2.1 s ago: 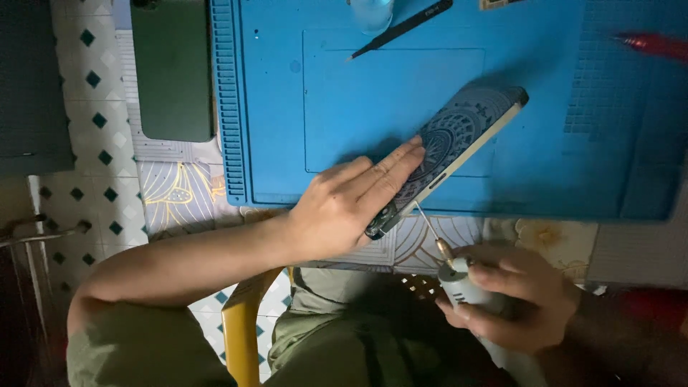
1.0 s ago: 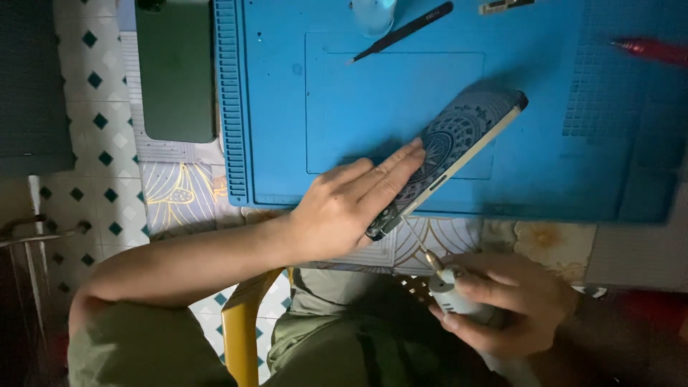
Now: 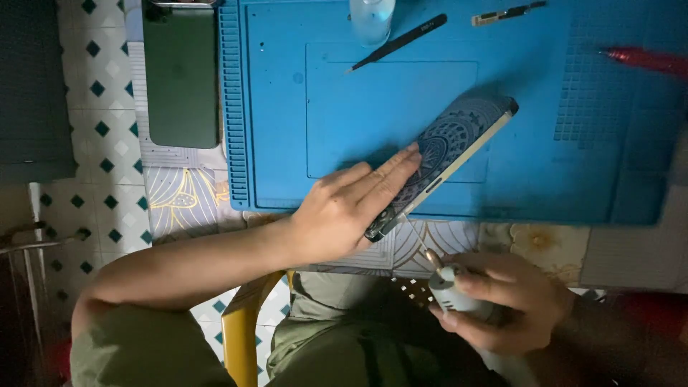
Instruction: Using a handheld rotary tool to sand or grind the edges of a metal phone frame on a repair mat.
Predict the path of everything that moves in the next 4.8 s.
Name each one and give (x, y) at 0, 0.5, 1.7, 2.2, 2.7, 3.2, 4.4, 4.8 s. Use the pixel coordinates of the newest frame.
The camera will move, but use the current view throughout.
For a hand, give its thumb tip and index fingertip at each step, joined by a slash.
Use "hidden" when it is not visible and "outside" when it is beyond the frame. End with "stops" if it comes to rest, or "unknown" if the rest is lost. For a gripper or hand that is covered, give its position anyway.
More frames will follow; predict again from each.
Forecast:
left hand: (370, 192)/(411, 159) (369, 196)/(410, 158) (382, 189)/(413, 159) (358, 200)/(412, 159) (376, 194)/(411, 159) (369, 192)/(411, 158) (365, 196)/(411, 158) (362, 198)/(411, 159)

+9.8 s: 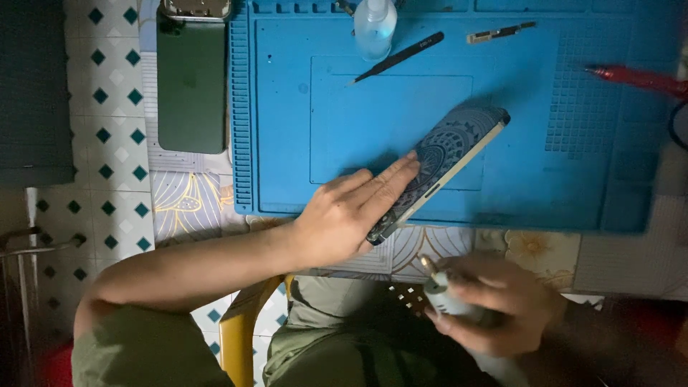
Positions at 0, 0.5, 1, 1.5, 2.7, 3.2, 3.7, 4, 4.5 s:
left hand: (368, 205)/(411, 166) (364, 206)/(410, 166) (371, 202)/(410, 165) (355, 222)/(410, 166) (361, 223)/(408, 167) (350, 223)/(409, 167) (353, 218)/(410, 167) (351, 219)/(409, 167) (368, 212)/(410, 166)
right hand: (428, 305)/(446, 316) (432, 311)/(445, 320) (430, 305)/(451, 314) (441, 311)/(457, 287) (431, 301)/(449, 308) stops

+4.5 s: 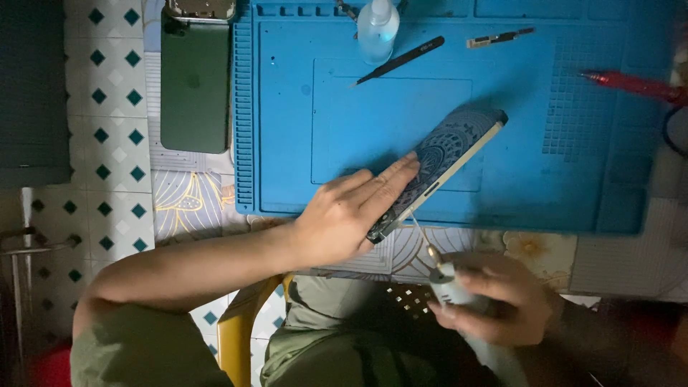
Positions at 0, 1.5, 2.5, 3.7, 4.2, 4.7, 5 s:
phone with patterned back: (439, 169) (440, 170) (439, 169) (439, 169) (438, 166) (427, 158) (434, 156)
grey handheld rotary tool: (469, 305) (463, 313) (463, 310) (465, 310) (472, 318) (486, 325) (473, 320)
left hand: (369, 211)/(411, 166) (354, 223)/(409, 167) (362, 212)/(410, 167) (355, 227)/(410, 169) (366, 215)/(409, 166) (352, 212)/(401, 157) (358, 205)/(407, 158)
right hand: (431, 301)/(448, 309) (429, 307)/(437, 316) (430, 310)/(437, 316) (429, 310)/(442, 316) (436, 319)/(452, 320) (442, 330)/(479, 329) (442, 329)/(472, 296)

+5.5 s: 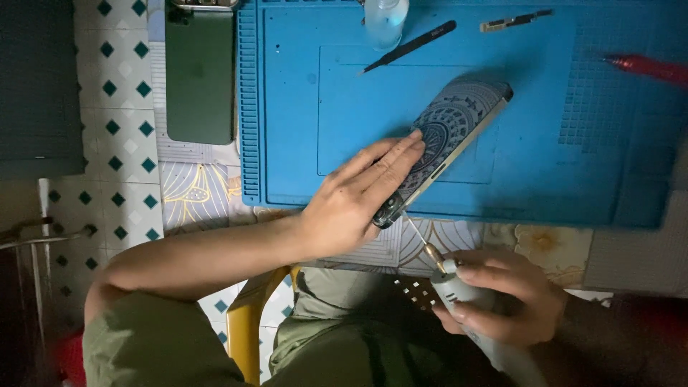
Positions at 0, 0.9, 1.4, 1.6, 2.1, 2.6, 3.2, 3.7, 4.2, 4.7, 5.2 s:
grey handheld rotary tool: (473, 307) (471, 308) (472, 306) (471, 308) (471, 306) (471, 304) (473, 322) (464, 314) (461, 316) (461, 309) (457, 303)
left hand: (363, 203)/(416, 150) (362, 200)/(416, 150) (362, 204)/(415, 150) (362, 203)/(415, 149) (359, 208)/(414, 148) (364, 201)/(415, 150) (390, 200)/(411, 147) (397, 182)/(412, 146) (396, 181)/(413, 148) (395, 178)/(416, 149) (377, 197)/(417, 146)
right hand: (434, 303)/(460, 309) (441, 305)/(456, 307) (435, 307)/(453, 306) (442, 305)/(459, 310) (436, 305)/(454, 305) (431, 308)/(451, 307) (436, 313)/(455, 321) (433, 326)/(445, 322) (434, 330)/(442, 323) (430, 316)/(439, 312) (433, 303)/(435, 305)

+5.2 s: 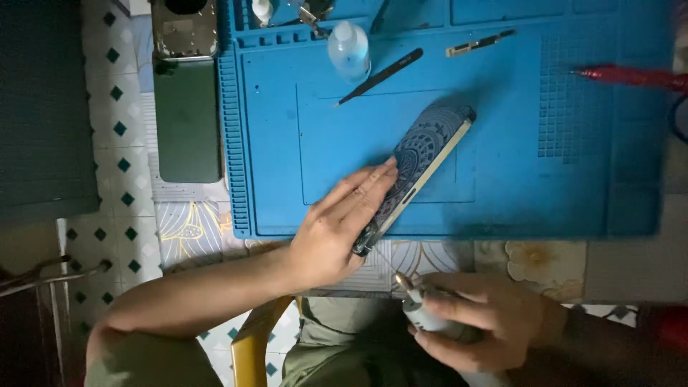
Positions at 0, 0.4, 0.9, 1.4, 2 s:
right hand: (424, 328)/(423, 331) (424, 327)/(422, 334) (425, 330)/(423, 334) (423, 324)/(417, 329) (424, 331)/(444, 339)

